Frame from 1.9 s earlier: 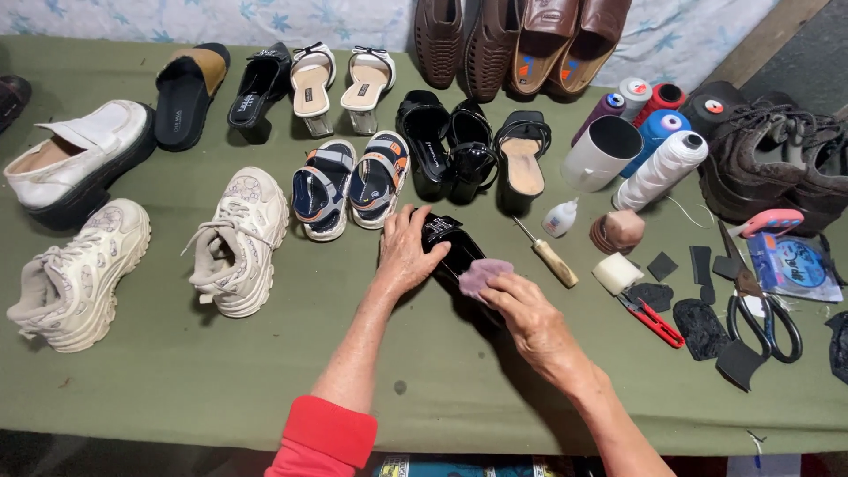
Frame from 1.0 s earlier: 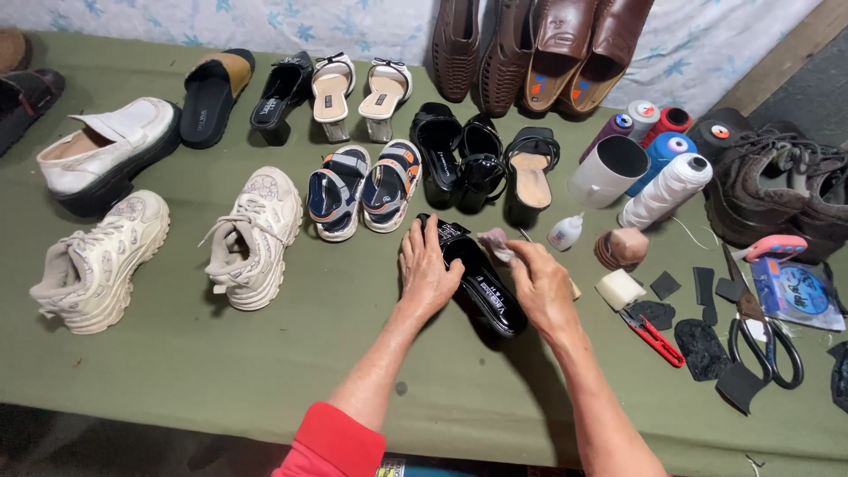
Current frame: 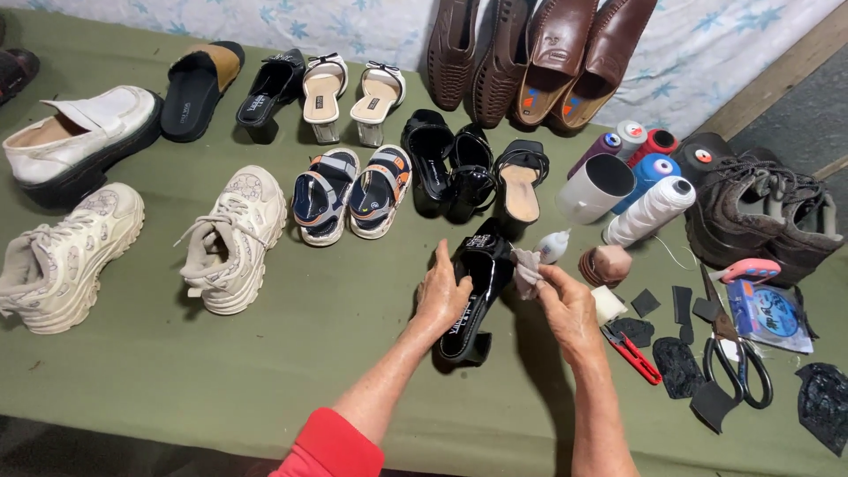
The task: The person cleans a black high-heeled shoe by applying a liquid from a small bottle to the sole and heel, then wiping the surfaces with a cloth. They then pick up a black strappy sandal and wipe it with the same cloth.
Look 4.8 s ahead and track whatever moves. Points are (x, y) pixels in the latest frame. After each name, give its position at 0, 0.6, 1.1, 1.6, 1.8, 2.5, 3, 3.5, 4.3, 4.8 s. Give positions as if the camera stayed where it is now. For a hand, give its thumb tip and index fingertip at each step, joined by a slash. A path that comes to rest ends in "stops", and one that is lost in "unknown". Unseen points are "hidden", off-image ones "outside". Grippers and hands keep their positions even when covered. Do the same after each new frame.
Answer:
black patent pointed high-heeled mule: (476, 294) (475, 306) (478, 302) (468, 320) (468, 320) (478, 295) (476, 299) stops
small pinkish-grey cloth: (526, 270) (518, 249) (508, 258) (469, 261) (455, 266) (449, 284) (451, 281) (449, 286) (432, 320) (437, 319)
left hand: (468, 282)/(444, 242) (469, 318)/(449, 290) (481, 354)/(457, 308) (445, 288)/(442, 261) (437, 270)/(449, 272) (464, 256)/(473, 255) (447, 268)/(461, 265) (439, 286)/(458, 283) (425, 313)/(444, 309) (430, 311)/(448, 309)
right hand: (541, 284)/(533, 268) (538, 259)/(529, 238) (525, 272)/(503, 264) (490, 278)/(484, 270) (447, 312)/(444, 290) (414, 367)/(435, 321) (415, 366)/(434, 320) (416, 368)/(436, 320) (421, 371)/(446, 326) (425, 370)/(446, 325)

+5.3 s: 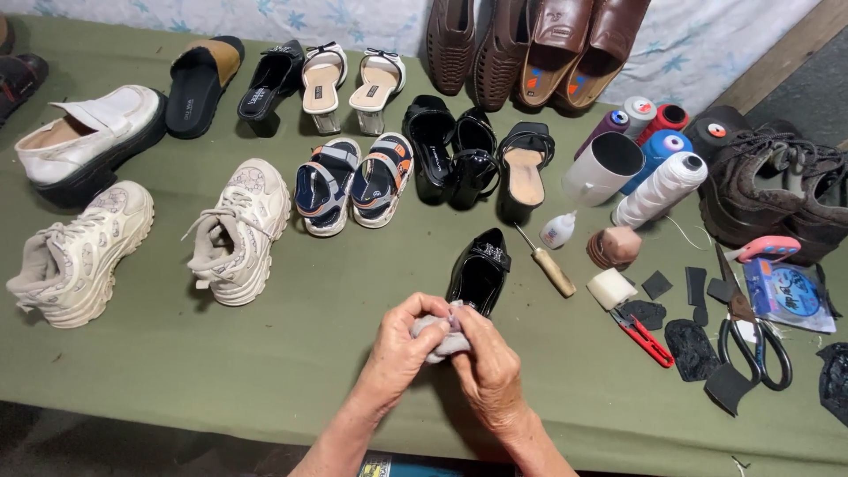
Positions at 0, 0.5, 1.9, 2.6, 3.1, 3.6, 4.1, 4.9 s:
black patent pointed high-heeled mule: (477, 282) (464, 306) (466, 292) stops
small pinkish-grey cloth: (441, 335) (474, 278) (468, 309) (488, 309) (548, 291) (547, 295) (539, 304) (495, 282)
left hand: (449, 322)/(447, 319) (466, 359)/(449, 314) (464, 358)/(445, 310) (460, 366)/(445, 313) stops
right hand: (466, 340)/(459, 312) (487, 279)/(494, 283) (478, 310)/(464, 292) (500, 321)/(491, 287) (552, 299)/(561, 274) (550, 302)/(546, 283) (542, 310)/(534, 292) (517, 302)/(498, 273)

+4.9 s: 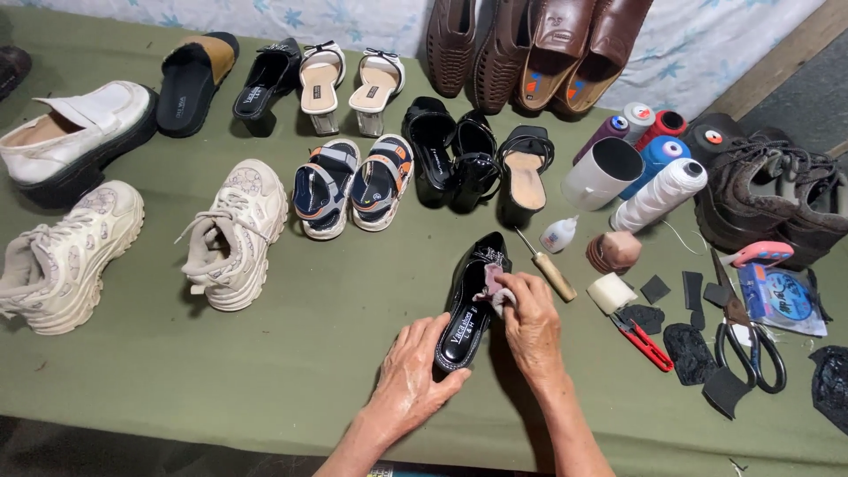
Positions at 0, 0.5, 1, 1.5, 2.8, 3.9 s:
small pinkish-grey cloth: (497, 288) (497, 287) (531, 289) (488, 276) (469, 326) (522, 332)
left hand: (463, 373)/(447, 318) (464, 372)/(447, 318) (465, 373)/(447, 317) (466, 372)/(449, 317) (465, 375)/(451, 320) (458, 287)/(443, 266)
right hand: (519, 308)/(501, 278) (519, 301)/(504, 270) (544, 295)/(535, 274) (506, 289)/(494, 264) (488, 338)/(469, 314) (531, 348)/(522, 319)

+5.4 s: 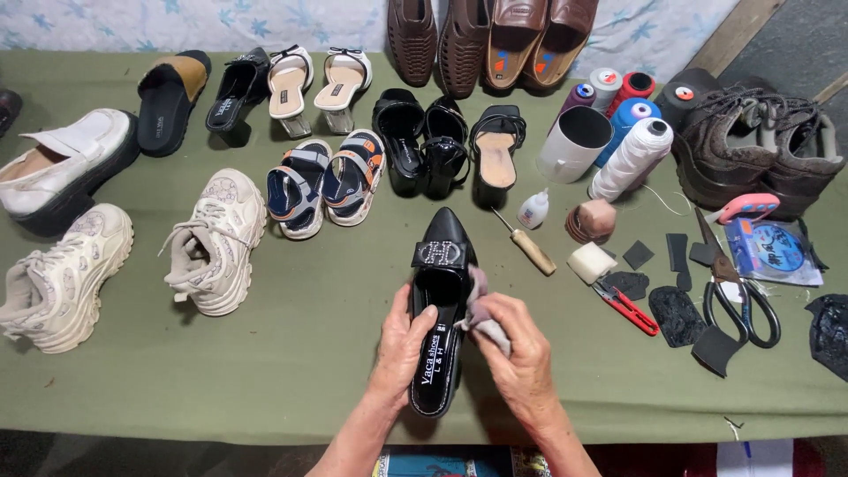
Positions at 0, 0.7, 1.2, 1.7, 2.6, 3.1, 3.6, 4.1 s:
black patent pointed high-heeled mule: (440, 310) (448, 298) (438, 287) (438, 287) (446, 281) (449, 285) (440, 299) (452, 299)
small pinkish-grey cloth: (482, 313) (523, 323) (476, 318) (389, 295) (413, 286) (410, 326) (486, 334) (520, 329)
left hand: (434, 306)/(425, 276) (442, 295)/(422, 271) (422, 305)/(400, 267) (367, 287)/(376, 272) (415, 285)/(415, 260) (410, 325)/(416, 306) (447, 339)/(435, 307) (441, 301)/(425, 290)
right hand: (481, 328)/(482, 304) (525, 324)/(510, 306) (477, 323)/(474, 309) (404, 355)/(418, 303) (425, 357)/(426, 325) (425, 357)/(434, 318) (482, 340)/(487, 302) (512, 333)/(521, 305)

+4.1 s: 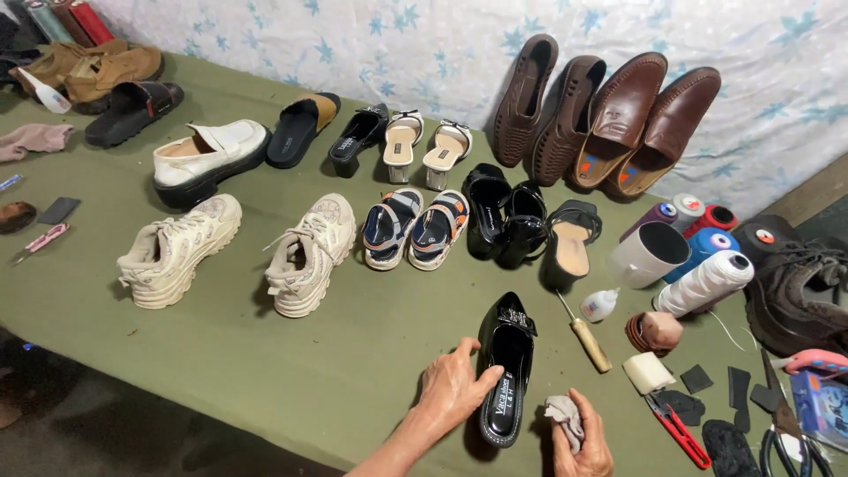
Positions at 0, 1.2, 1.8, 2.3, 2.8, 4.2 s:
black patent pointed high-heeled mule: (505, 367) (443, 307) (271, 147) (295, 191) stops
black strappy sandal with tan insole: (571, 244) (571, 244) (571, 244) (571, 244) (571, 244) (604, 218)
left hand: (495, 365)/(478, 350) (410, 306)/(416, 297) (229, 156)/(239, 146) (260, 193)/(272, 177) (388, 157)/(386, 146) (588, 244)/(575, 213)

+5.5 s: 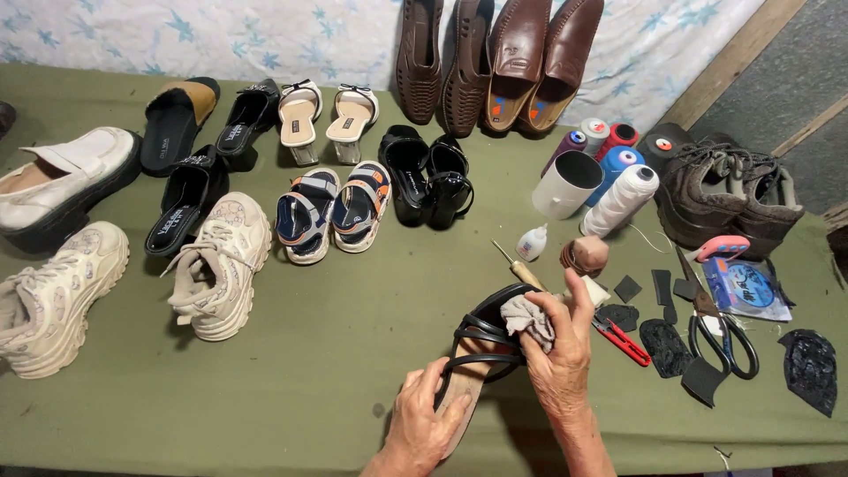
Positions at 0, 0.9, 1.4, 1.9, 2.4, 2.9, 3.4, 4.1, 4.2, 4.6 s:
small pinkish-grey cloth: (527, 319) (520, 319) (518, 312) (510, 309) (499, 316) (481, 310) (583, 280) (546, 305) (535, 311) (526, 352)
black strappy sandal with tan insole: (477, 358) (473, 364) (463, 362) (453, 357) (451, 353) (454, 356) (462, 355) (456, 357) stops
left hand: (463, 399)/(450, 363) (461, 410)/(441, 374) (447, 405)/(427, 368) (440, 397)/(425, 364) (440, 394)/(428, 361) (444, 395)/(426, 362) (446, 398)/(428, 364) (437, 388)/(445, 352) (436, 385)/(443, 363) (433, 383)/(443, 377)
right hand: (526, 329)/(527, 300) (531, 322)/(526, 294) (532, 320)/(526, 288) (529, 322)/(516, 292) (518, 328)/(503, 301) (505, 299)/(492, 311) (575, 284)/(584, 263) (546, 314)/(551, 290) (543, 315)/(546, 294) (531, 356)/(530, 335)

